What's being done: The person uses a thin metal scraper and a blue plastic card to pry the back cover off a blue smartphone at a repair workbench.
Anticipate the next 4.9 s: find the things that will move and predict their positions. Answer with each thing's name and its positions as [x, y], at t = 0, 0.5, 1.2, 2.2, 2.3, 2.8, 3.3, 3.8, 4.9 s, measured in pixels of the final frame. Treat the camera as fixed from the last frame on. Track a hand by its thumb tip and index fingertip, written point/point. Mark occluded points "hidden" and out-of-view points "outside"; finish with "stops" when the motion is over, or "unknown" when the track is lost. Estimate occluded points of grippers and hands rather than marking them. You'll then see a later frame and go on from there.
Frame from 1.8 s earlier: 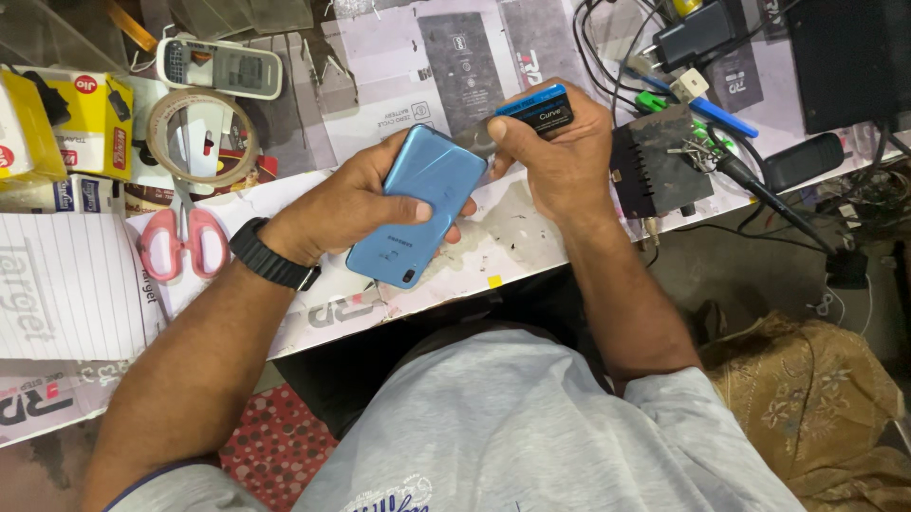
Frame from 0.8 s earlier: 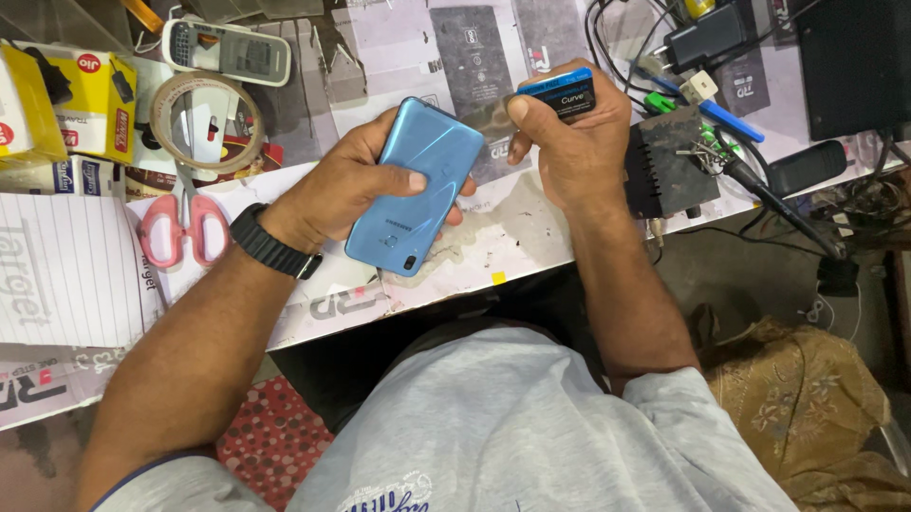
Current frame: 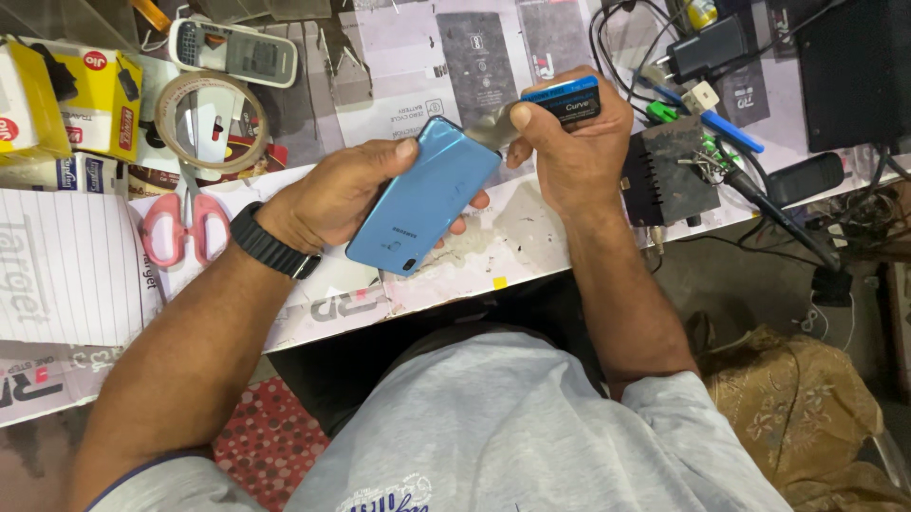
blue smartphone: [424, 196] [420, 197] [424, 190] [421, 177] [422, 177] [423, 184] [422, 190] [421, 193] [413, 195]
metal scraper with blue and black handle: [541, 110] [535, 100] [536, 60] [537, 85] [539, 87] [536, 80] [529, 88] [519, 97] [502, 107]
left hand: [408, 139]/[474, 164] [409, 134]/[475, 159] [414, 138]/[473, 169] [402, 122]/[470, 147] [400, 122]/[468, 149] [417, 132]/[473, 163] [419, 142]/[466, 174] [422, 145]/[463, 183] [425, 146]/[457, 187]
right hand: [523, 109]/[535, 104] [511, 112]/[513, 102] [505, 84]/[509, 73] [499, 97]/[508, 88] [500, 96]/[507, 86] [495, 98]/[502, 85] [498, 113]/[501, 89] [488, 117]/[496, 97] [469, 130]/[479, 110]

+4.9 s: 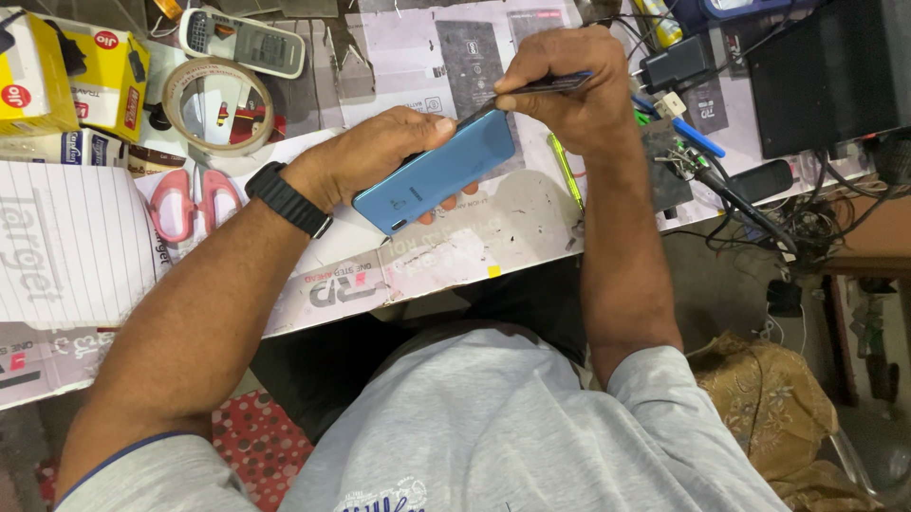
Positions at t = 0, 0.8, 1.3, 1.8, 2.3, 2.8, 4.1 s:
metal scraper with blue and black handle: [527, 88] [501, 91] [483, 97] [478, 105] [468, 91] [441, 103] [535, 59]
left hand: [453, 120]/[473, 167] [447, 106]/[474, 160] [441, 109]/[471, 150] [439, 108]/[468, 152] [438, 102]/[470, 152] [439, 112]/[467, 152] [439, 105]/[475, 153]
right hand: [493, 108]/[505, 90] [471, 118]/[477, 100] [454, 123]/[457, 104] [442, 125]/[449, 108] [454, 109]/[464, 90] [431, 129]/[434, 103] [516, 85]/[533, 53]

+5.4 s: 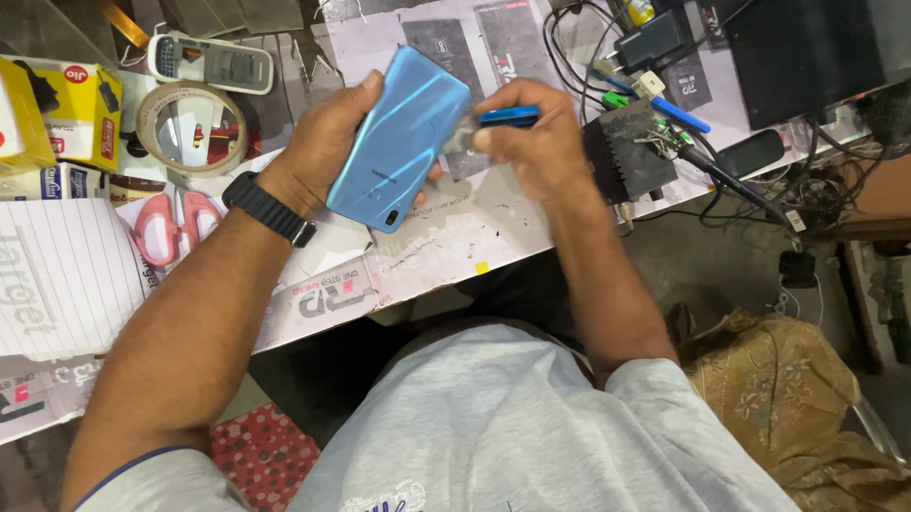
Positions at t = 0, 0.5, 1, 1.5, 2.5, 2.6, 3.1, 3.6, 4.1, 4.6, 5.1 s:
blue smartphone: [399, 139] [395, 139] [391, 139] [395, 138] [395, 170] [394, 170] [395, 170] [398, 174] [401, 180] stops
metal scraper with blue and black handle: [492, 121] [466, 137] [463, 156] [472, 150] [453, 64] [449, 60] [433, 52] [400, 80] [379, 108] [379, 103] [394, 123]
left hand: [370, 71]/[436, 106] [360, 75]/[421, 107] [349, 67]/[418, 86] [354, 71]/[426, 97] [395, 107]/[444, 151] [394, 107]/[443, 150] [398, 104]/[446, 148] [400, 111]/[446, 148] [404, 115]/[441, 153] stops
right hand: [478, 137]/[484, 113] [454, 153]/[458, 130] [447, 166]/[459, 147] [455, 160]/[469, 142] [447, 89]/[456, 66] [444, 86]/[450, 57] [430, 80]/[440, 53] [401, 106]/[407, 83] [375, 128]/[384, 106] [373, 120]/[386, 103] [383, 135]/[386, 110]

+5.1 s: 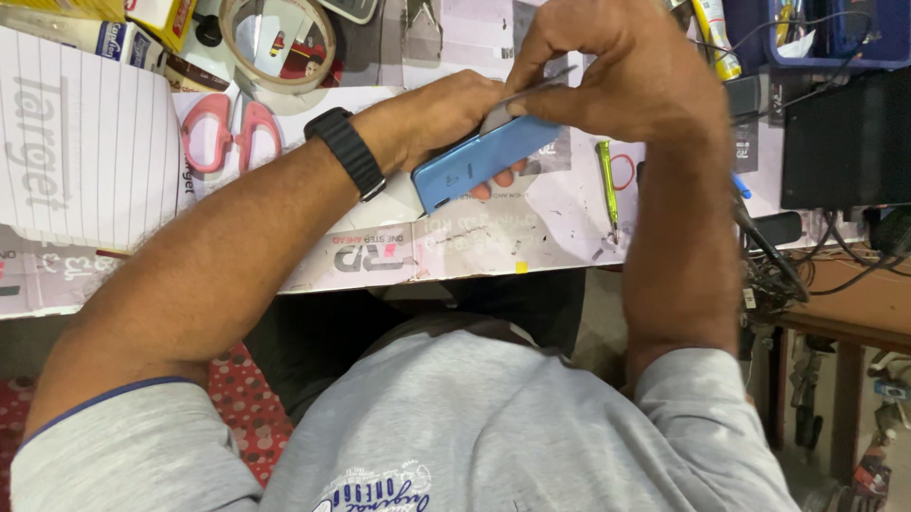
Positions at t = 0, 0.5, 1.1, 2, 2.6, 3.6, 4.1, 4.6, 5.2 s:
blue smartphone: [485, 159] [487, 164] [481, 172] [476, 170] [471, 171] [556, 114] [486, 143] [500, 151] [497, 154]
metal scraper with blue and black handle: [521, 97] [525, 103] hidden hidden hidden hidden [656, 102] [658, 97] [650, 105]
left hand: [521, 94]/[532, 138] [533, 93]/[530, 141] [534, 108]/[533, 139] [533, 116]/[529, 144] [528, 113]/[532, 134] [524, 114]/[518, 135] [537, 87]/[538, 138] [540, 99]/[553, 156] [538, 101]/[550, 157]
right hand: [503, 105]/[519, 80] [516, 116]/[511, 96] [487, 134]/[492, 138] [488, 121]/[492, 130] [483, 127]/[475, 133] [430, 228]/[432, 223] [646, 96]/[674, 79] [646, 101]/[668, 85] [626, 116]/[643, 97]

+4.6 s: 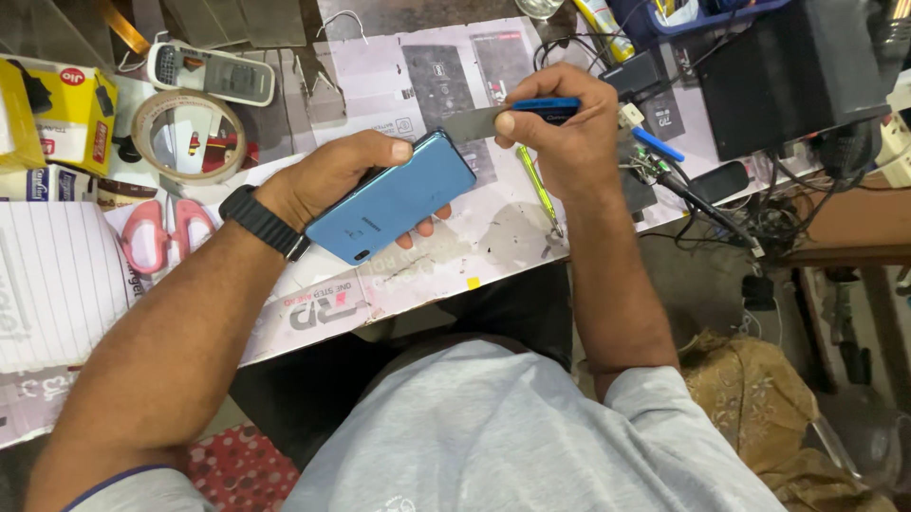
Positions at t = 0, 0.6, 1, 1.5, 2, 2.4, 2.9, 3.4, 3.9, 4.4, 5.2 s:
blue smartphone: [391, 198] [389, 201] [393, 175] [381, 154] [384, 157] [377, 154] [378, 156] stops
metal scraper with blue and black handle: [512, 112] [507, 121] [503, 133] [459, 161] [458, 181] [446, 212] [441, 217] [441, 220] [449, 221] [448, 223] [447, 190]
left hand: [404, 146]/[445, 187] [402, 148]/[443, 188] [377, 119]/[438, 152] [343, 88]/[418, 106] [345, 88]/[418, 107] [335, 82]/[411, 102] [340, 82]/[417, 106] [345, 83]/[420, 111] [342, 84]/[419, 115] [342, 88]/[416, 116] [345, 93]/[417, 117]
right hand: [502, 119]/[517, 100] [490, 136]/[500, 116] [483, 152]/[491, 133] [444, 173]/[454, 160] [444, 192]/[447, 173] [433, 207]/[432, 198] [432, 214]/[434, 208] [424, 213]/[429, 210] [430, 214]/[435, 219] [428, 217]/[436, 222] [451, 187]/[457, 185]

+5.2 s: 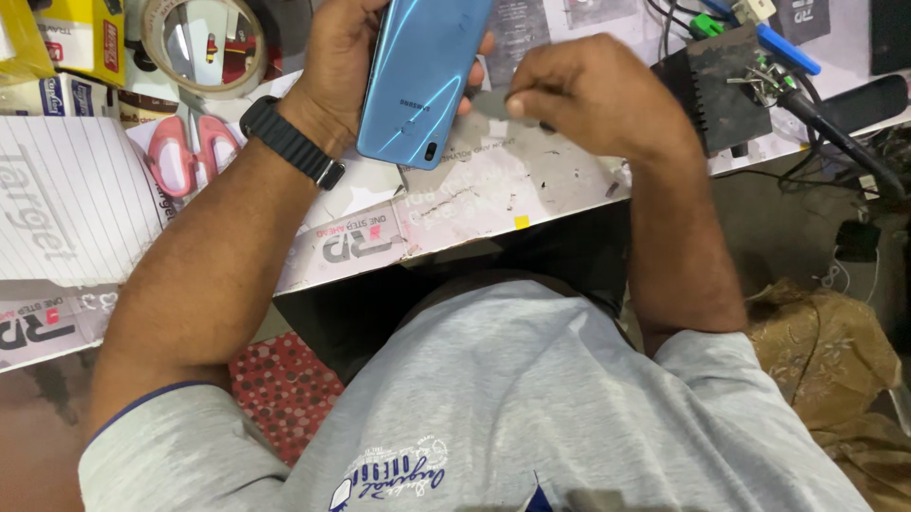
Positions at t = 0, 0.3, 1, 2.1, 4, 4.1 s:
blue smartphone: [426, 68] [427, 72] [401, 51] [381, 13] hidden hidden
metal scraper with blue and black handle: [507, 107] [534, 71] [481, 119] [461, 116] [426, 163] [425, 160]
left hand: outside/[476, 5] outside/[477, 13] outside outside unknown
right hand: [513, 104]/[521, 101] [537, 59]/[533, 59] [479, 101]/[483, 106] [449, 128]/[468, 104] [430, 144]/[426, 160] [430, 144]/[425, 160]

